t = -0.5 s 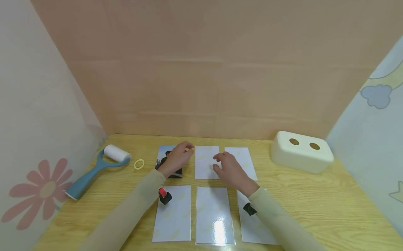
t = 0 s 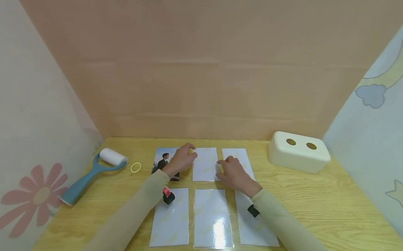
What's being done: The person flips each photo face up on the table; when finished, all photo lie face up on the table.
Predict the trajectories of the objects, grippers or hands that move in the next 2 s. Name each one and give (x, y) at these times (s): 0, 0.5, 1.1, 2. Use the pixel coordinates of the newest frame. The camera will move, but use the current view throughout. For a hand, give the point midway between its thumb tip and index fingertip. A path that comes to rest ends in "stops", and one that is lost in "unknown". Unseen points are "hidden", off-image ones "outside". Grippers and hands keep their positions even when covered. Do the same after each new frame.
left hand: (198, 151) (201, 151) (199, 148) (195, 143)
right hand: (220, 171) (220, 174) (220, 174) (213, 167)

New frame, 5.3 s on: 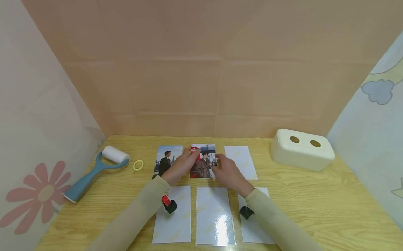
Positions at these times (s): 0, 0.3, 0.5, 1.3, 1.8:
left hand: (197, 148) (197, 149) (198, 148) (199, 149) (210, 152)
right hand: (217, 163) (217, 162) (216, 164) (216, 169) (229, 149)

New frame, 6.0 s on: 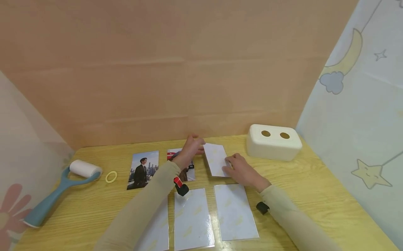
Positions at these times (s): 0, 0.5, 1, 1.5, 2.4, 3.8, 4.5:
photo of a woman by the sea: (217, 160) (217, 157) (217, 154) (217, 153) (217, 147) (217, 156) (217, 159)
left hand: (204, 139) (209, 143) (212, 146) (215, 148) (207, 146) (207, 150) (207, 156)
right hand: (228, 165) (224, 157) (221, 156) (220, 155) (228, 147) (233, 162) (233, 171)

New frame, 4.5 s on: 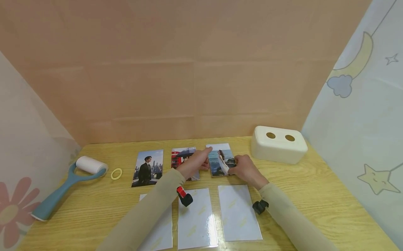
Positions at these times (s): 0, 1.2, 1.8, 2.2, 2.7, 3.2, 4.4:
left hand: (211, 156) (207, 156) (181, 167) (156, 178) (144, 195) (145, 197) (144, 199)
right hand: (237, 172) (236, 166) (237, 163) (231, 168) (223, 179) (197, 202) (172, 233)

